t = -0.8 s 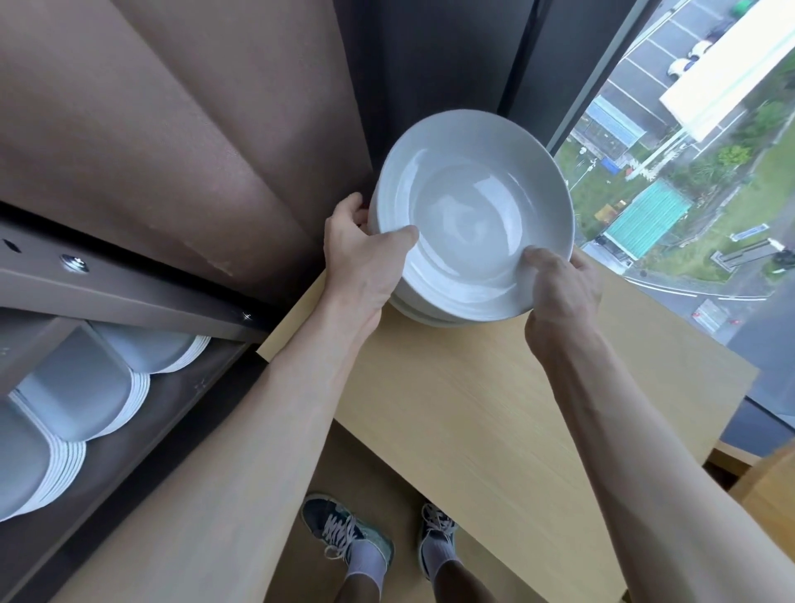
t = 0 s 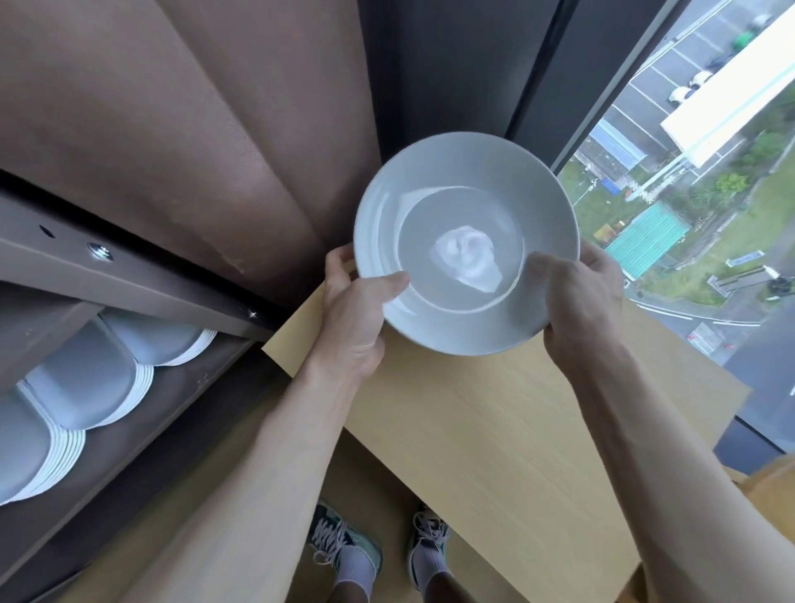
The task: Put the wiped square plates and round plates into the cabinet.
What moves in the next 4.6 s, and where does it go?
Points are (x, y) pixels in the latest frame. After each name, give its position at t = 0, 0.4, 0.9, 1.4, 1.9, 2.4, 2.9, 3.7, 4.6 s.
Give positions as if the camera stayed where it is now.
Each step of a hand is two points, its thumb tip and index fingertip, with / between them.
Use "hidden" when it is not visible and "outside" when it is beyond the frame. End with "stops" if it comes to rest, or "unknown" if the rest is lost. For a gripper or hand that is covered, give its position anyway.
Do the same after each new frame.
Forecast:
stack of larger white round plates: (466, 242) (429, 327) (247, 491) outside outside outside outside outside outside
left hand: (410, 287)/(377, 246) (367, 380)/(343, 326) outside/(64, 539) outside outside outside outside outside (461, 264)/(410, 238)
right hand: (531, 270)/(531, 253) (489, 324)/(505, 288) (234, 526)/(234, 433) outside outside outside outside outside (555, 274)/(589, 249)

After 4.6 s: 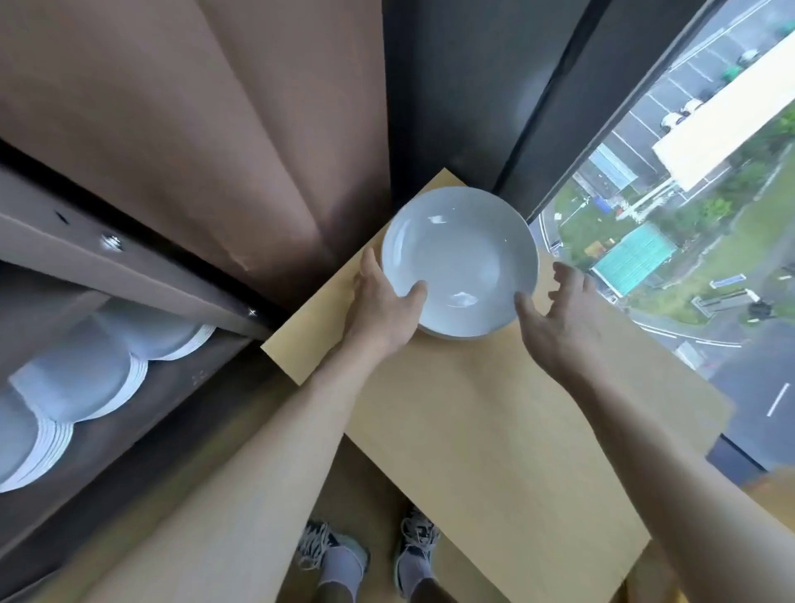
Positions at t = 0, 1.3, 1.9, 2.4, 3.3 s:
stack of smaller white round plates: (460, 262) outside outside outside outside
left hand: (424, 281)/(378, 253) outside unknown
right hand: (517, 295)/(552, 272) outside outside outside outside

